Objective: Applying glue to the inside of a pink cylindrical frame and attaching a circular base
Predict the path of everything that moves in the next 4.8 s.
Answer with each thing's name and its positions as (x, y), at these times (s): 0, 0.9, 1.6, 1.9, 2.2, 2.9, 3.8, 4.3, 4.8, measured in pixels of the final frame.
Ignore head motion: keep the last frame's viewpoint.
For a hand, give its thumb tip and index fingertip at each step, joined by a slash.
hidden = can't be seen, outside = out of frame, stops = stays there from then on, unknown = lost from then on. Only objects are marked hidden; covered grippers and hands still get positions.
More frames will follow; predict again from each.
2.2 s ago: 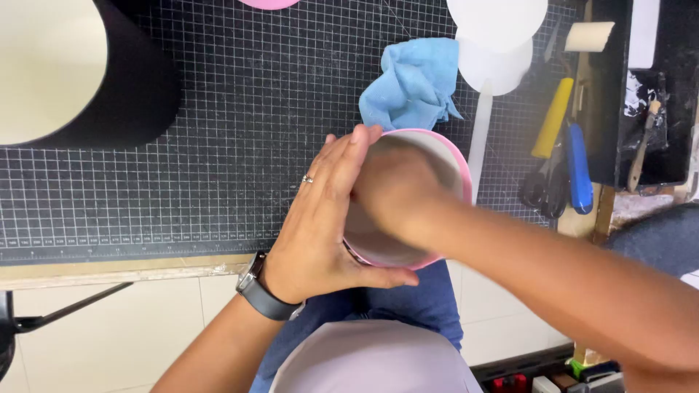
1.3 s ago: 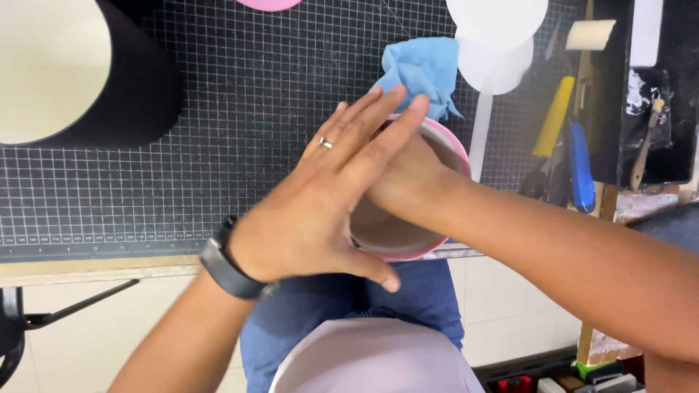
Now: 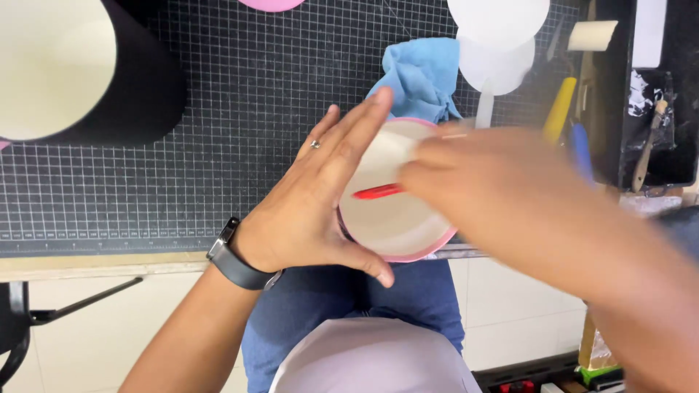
red plastic scraper: (379, 191) (474, 45) stops
white bone folder: (484, 109) (481, 161) (452, 194) (454, 190) (452, 197) (452, 173) (449, 177) (441, 173) (444, 185)
left hand: (391, 291)/(382, 104) (394, 197)/(383, 114) (375, 136)/(412, 110) (373, 133)/(416, 104) (369, 148)/(417, 107) (367, 148)/(416, 109) (376, 146)/(423, 117) (392, 147)/(440, 129) (396, 141)/(432, 124)
right hand: (435, 212)/(438, 214) (477, 150)/(490, 142) (437, 200)/(427, 185) (443, 185)/(432, 186) (442, 198)/(428, 195) (449, 164)/(433, 175) (448, 169)/(430, 182) (442, 156)/(421, 170) (454, 179)/(429, 185)

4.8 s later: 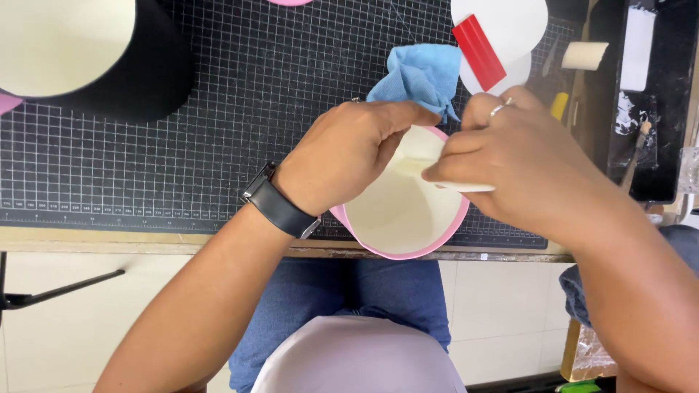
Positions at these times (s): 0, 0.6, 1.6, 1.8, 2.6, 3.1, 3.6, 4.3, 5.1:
white bone folder: (442, 181) (442, 188) (445, 195) (439, 186) (440, 190) (447, 198) (450, 178) (452, 182) (443, 219)
left hand: (400, 131)/(435, 118) (415, 140)/(455, 150) (391, 141)/(421, 118) (390, 142)/(424, 117) (393, 142)/(423, 118) (392, 142)/(425, 118) (393, 142)/(424, 117) (391, 142)/(427, 117) (388, 145)/(424, 116)
right hand: (452, 174)/(429, 178) (466, 183)/(433, 188) (466, 193)/(432, 191) (446, 181)/(423, 179) (459, 190)/(425, 185) (444, 197)/(437, 199) (439, 171)/(443, 170) (443, 173)/(444, 175) (447, 213)/(437, 228)

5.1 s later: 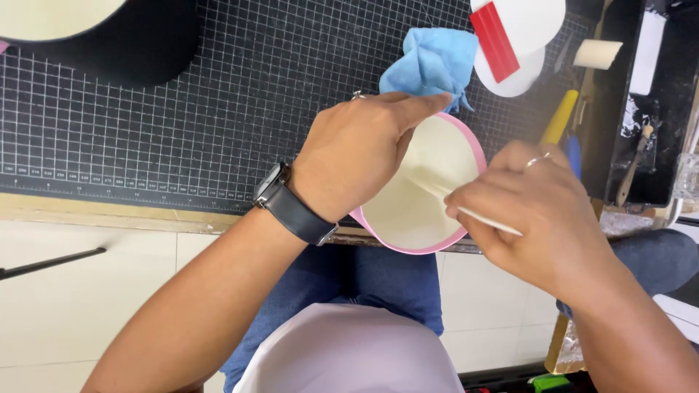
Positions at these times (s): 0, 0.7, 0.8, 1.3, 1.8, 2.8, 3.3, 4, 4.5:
pink cylindrical frame with cream lining: (421, 183) (419, 183) (418, 183) (418, 183) (416, 184) (417, 183) (409, 186) (413, 170) (410, 171)
white bone folder: (459, 206) (462, 200) (460, 213) (463, 211) (461, 213) (463, 240) (454, 218) (429, 186) (419, 178)
left hand: (406, 126)/(446, 98) (406, 127)/(446, 96) (408, 124)/(446, 96) (409, 124)/(446, 96) (411, 126)/(446, 98) (408, 126)/(446, 98) (413, 124)/(460, 106) (418, 105)/(443, 95) (420, 104)/(445, 96)
right hand: (463, 200)/(452, 215) (467, 189)/(450, 204) (473, 204)/(457, 217) (494, 197)/(460, 213) (494, 198)/(487, 209) (479, 210)/(469, 235) (459, 202)/(432, 207) (425, 161)/(397, 160) (433, 158)/(389, 155)

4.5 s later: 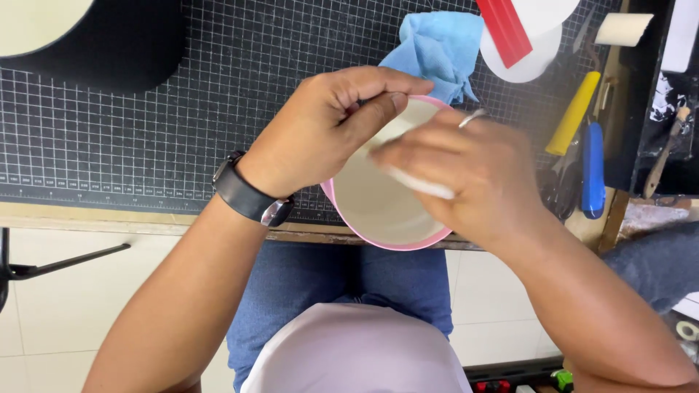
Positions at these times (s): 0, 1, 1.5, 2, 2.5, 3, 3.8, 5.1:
pink cylindrical frame with cream lining: (395, 172) (396, 175) (400, 173) (403, 172) (406, 170) (411, 166) (409, 166) (424, 166)
white bone folder: (406, 179) (399, 212) (391, 204) (405, 242) (401, 208) (405, 245) (403, 244) (424, 225)
left hand: (403, 100)/(431, 90) (398, 98)/(429, 90) (399, 97)/(432, 88) (399, 100)/(427, 89) (413, 97)/(443, 89) (435, 96)/(461, 93) (432, 95)/(457, 92) (428, 93)/(438, 88)
right hand: (421, 157)/(372, 155) (398, 177)/(369, 184) (385, 176)/(363, 179) (378, 206)/(365, 212) (406, 168)/(377, 185) (396, 208)/(375, 224) (396, 200)/(379, 217) (418, 199)/(397, 186)

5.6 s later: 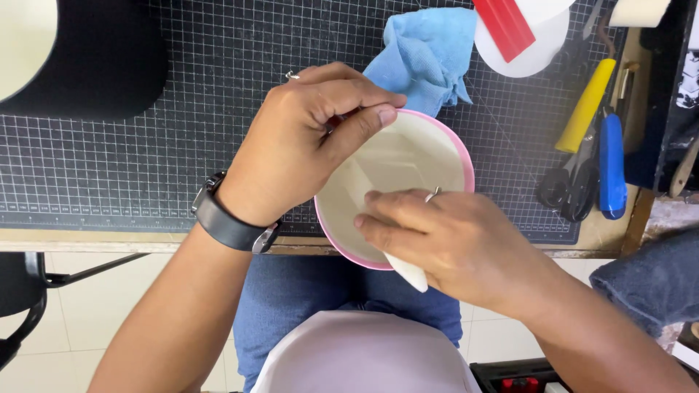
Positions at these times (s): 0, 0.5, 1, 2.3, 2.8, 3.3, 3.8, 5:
white bone folder: (399, 264) (437, 267) (368, 190) (364, 216) (389, 221) (372, 221) (368, 214) (398, 227)
left hand: (388, 110)/(403, 106) (390, 114)/(405, 110) (391, 114)/(407, 106) (392, 119)/(410, 108) (392, 119)/(409, 111) (390, 122)/(407, 111) stops
right hand: (409, 223)/(365, 226) (412, 240)/(388, 244) (426, 211)/(391, 224) (414, 244)/(411, 266) (446, 262)/(476, 272) (445, 241)/(430, 266) (435, 237)/(438, 258) (499, 232)/(493, 250)

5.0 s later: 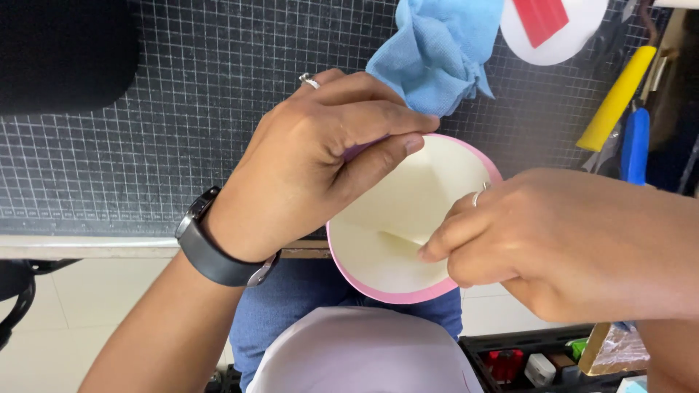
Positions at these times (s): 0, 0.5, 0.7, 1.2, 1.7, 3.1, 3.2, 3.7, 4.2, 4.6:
pink cylindrical frame with cream lining: (415, 217) (413, 219) (413, 219) (409, 219) (408, 222) (420, 222) (421, 221) (426, 222) (429, 227) (428, 234)
white bone folder: (410, 241) (412, 232) (421, 236) (424, 209) (402, 245) (420, 241) (422, 234) (428, 242) (450, 253) (437, 296)
left hand: (411, 139)/(431, 128) (408, 140)/(432, 127) (411, 139)/(430, 128) (409, 139)/(429, 128) (406, 142)/(425, 135) (416, 143)/(437, 130) (416, 145)/(438, 131) (418, 145)/(443, 131) (422, 145)/(447, 128) (423, 151)/(447, 140)
right hand: (523, 253)/(516, 275) (504, 244)/(519, 267) (511, 252)/(532, 272) (521, 226)/(486, 261) (489, 267)/(447, 291) (496, 269)/(480, 287) (488, 266)/(473, 280) (467, 263)/(462, 278) (426, 251)/(412, 227) (415, 282)/(395, 272)

